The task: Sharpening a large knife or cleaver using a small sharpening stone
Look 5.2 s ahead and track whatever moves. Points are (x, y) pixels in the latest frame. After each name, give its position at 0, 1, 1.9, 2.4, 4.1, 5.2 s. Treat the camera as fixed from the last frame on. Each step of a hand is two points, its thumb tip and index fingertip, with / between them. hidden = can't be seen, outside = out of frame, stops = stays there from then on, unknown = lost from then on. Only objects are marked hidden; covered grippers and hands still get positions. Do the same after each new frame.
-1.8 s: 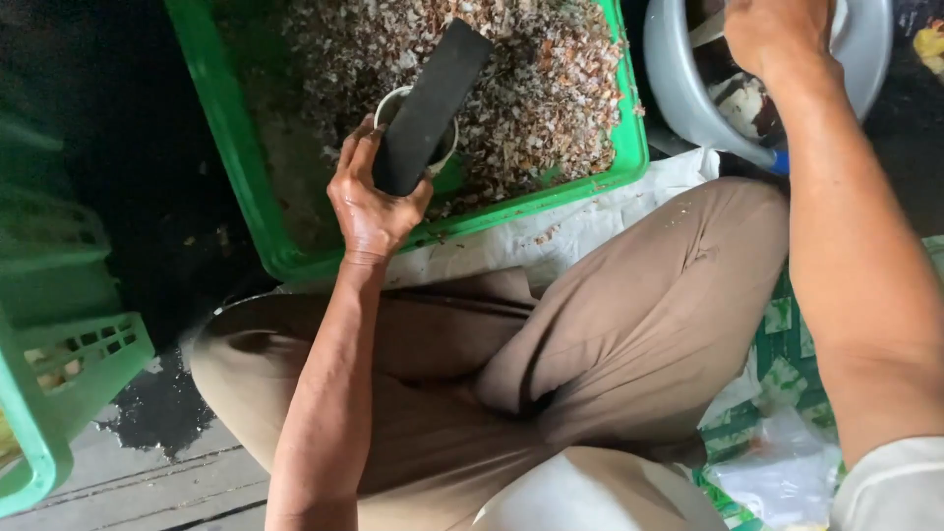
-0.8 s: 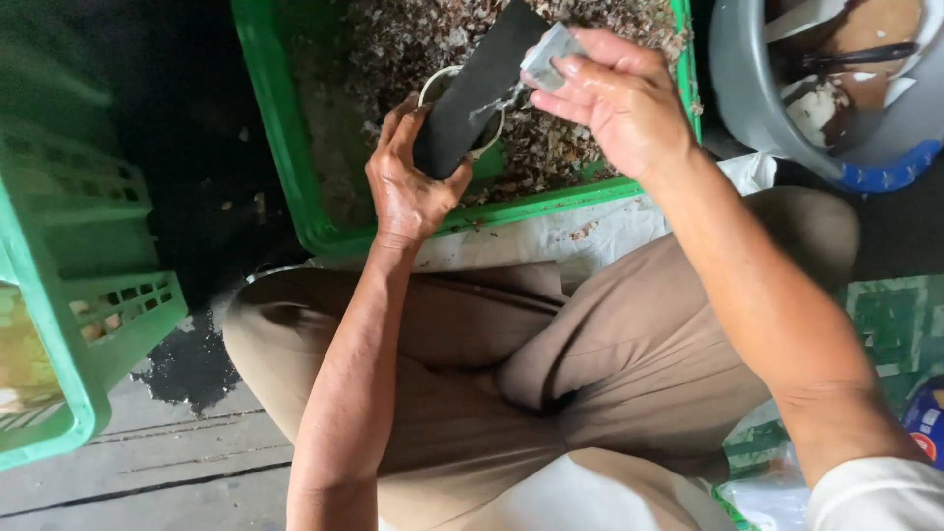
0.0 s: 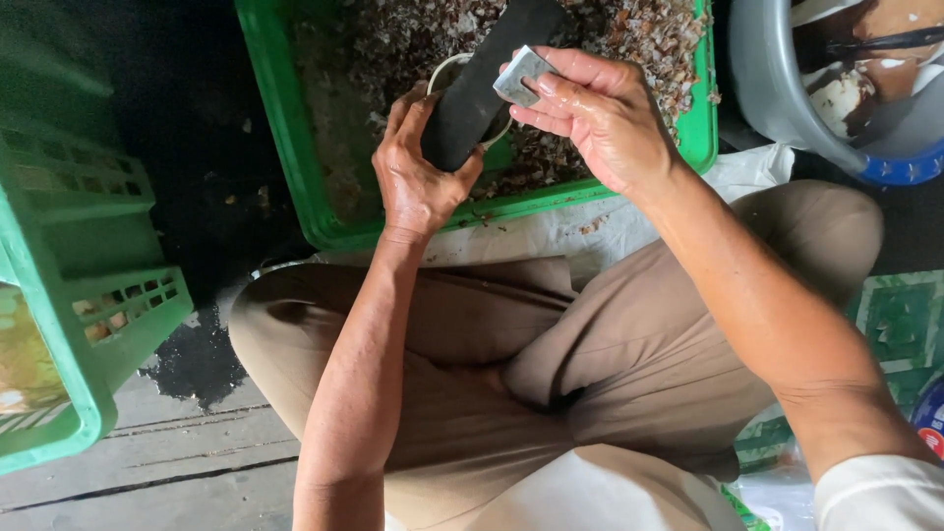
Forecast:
right hand: (545, 86)/(526, 53) (522, 96)/(501, 77) (522, 96)/(499, 83) (522, 89)/(500, 77) outside/(694, 41) (532, 89)/(506, 77)

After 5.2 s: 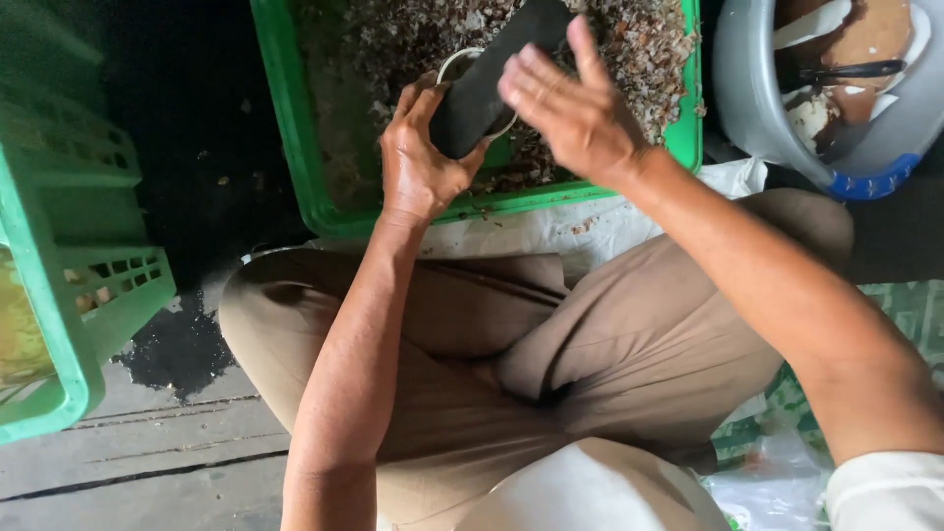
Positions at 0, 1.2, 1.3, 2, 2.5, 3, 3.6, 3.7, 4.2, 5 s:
right hand: (536, 85)/(512, 71) (530, 81)/(518, 50) (531, 74)/(517, 49) (533, 60)/(513, 39) (509, 67)/(486, 42) (495, 80)/(474, 57) (499, 108)/(477, 89) (507, 94)/(486, 78) (515, 108)/(496, 91) (531, 90)/(513, 66)

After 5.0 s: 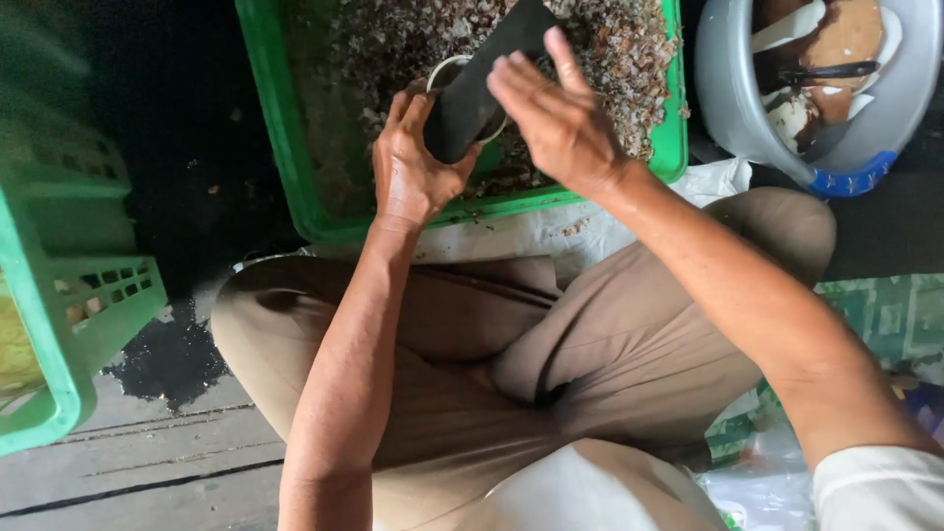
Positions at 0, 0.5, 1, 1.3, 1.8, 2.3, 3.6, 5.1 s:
small slotted metal blade: hidden (526, 37) (506, 56) (499, 63) (497, 69) (492, 73) (486, 70) (495, 68)
left hand: (480, 141)/(440, 94) (523, 78)/(496, 61) (488, 58)/(483, 68) (477, 53)/(477, 68) (471, 44)/(478, 72) (465, 45)/(468, 80) (471, 51)/(458, 43) (482, 62)/(472, 63)
right hand: (518, 95)/(500, 73) (555, 33)/(541, 1) (539, 78)/(532, 52) (533, 88)/(526, 62) (527, 92)/(519, 67) (523, 98)/(517, 70) (519, 97)/(514, 70) (522, 86)/(515, 61)

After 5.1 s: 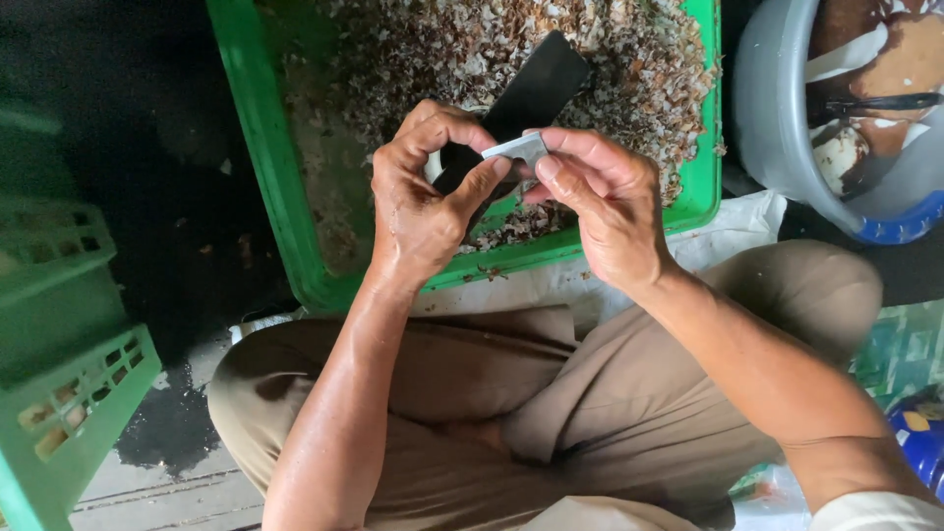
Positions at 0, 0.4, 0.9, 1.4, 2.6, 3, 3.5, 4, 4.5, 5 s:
small slotted metal blade: (516, 153) (530, 146) (521, 163) hidden hidden (573, 126) (515, 209) (501, 228) (498, 230) (508, 195)
left hand: (502, 154)/(491, 157) (461, 138)/(441, 137) (514, 244)/(434, 160) (498, 208)/(443, 163) (491, 210)/(442, 157) (509, 217)/(438, 158) (505, 230)/(482, 205) (486, 231)/(482, 237) (474, 224)/(479, 234) (489, 225)/(481, 216)
right hand: (547, 170)/(538, 137) (540, 143)/(539, 114) (528, 177)/(515, 143) (530, 172)/(523, 124) (509, 206)/(490, 171) (586, 134)/(584, 97) (547, 217)/(528, 167) (524, 237)/(510, 188) (520, 238)/(504, 190) (534, 210)/(532, 159)

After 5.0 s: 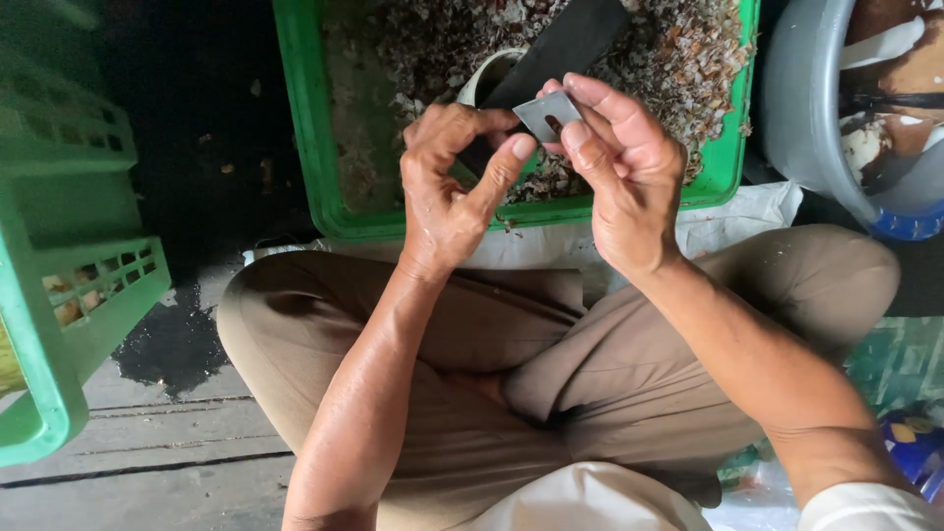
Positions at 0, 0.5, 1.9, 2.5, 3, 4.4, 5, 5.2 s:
small slotted metal blade: (547, 117) (517, 128) (509, 136) (531, 163) (537, 170) (521, 144) (522, 142) (512, 132)
left hand: (526, 141)/(517, 136) (540, 166)/(520, 102) (537, 172)/(498, 111) (549, 187)/(527, 123) (554, 193)/(536, 127) (542, 164)/(503, 113) (547, 162)/(502, 112) (543, 153)/(492, 113)
right hand: (571, 134)/(573, 85) (527, 175)/(534, 117) (543, 158)/(534, 136) (549, 147)/(536, 153) (555, 136)/(528, 144) (563, 125)/(514, 123) (540, 157)/(516, 126) (512, 169)/(515, 108)

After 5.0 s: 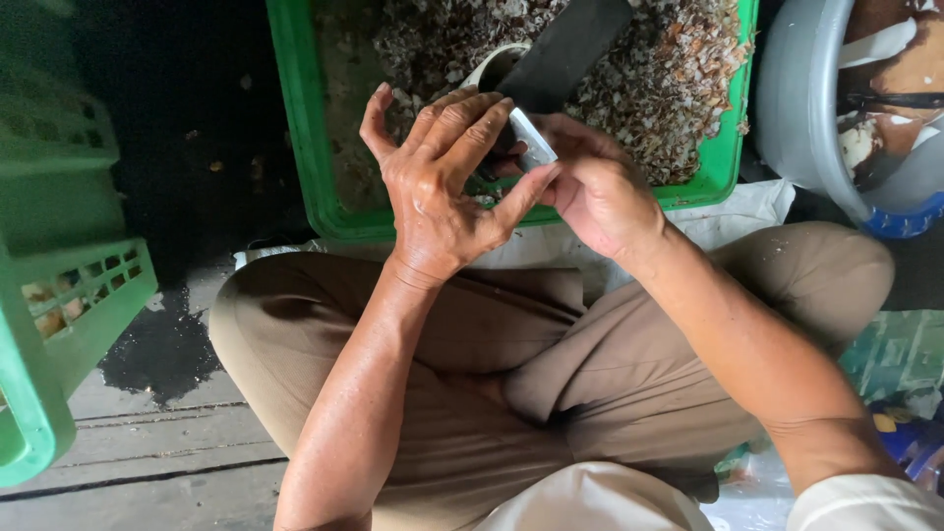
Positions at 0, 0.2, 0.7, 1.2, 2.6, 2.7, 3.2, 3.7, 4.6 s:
small slotted metal blade: (529, 142) (521, 131) (524, 139) (533, 148) (574, 73) (555, 100) hidden hidden hidden
left hand: (558, 163)/(512, 110) (555, 154)/(501, 112) (533, 140)/(496, 151) (508, 139)/(503, 153) (487, 117)/(463, 92) (520, 154)/(471, 75) (525, 162)/(484, 67) (520, 148)/(493, 76) (521, 151)/(493, 79)
right hand: (546, 156)/(522, 125) (519, 169)/(523, 106) (540, 165)/(528, 152) (551, 166)/(546, 155) (591, 83)/(573, 59) (573, 102)/(553, 87) (560, 126)/(545, 99) (556, 118)/(548, 94) (580, 98)/(567, 73)

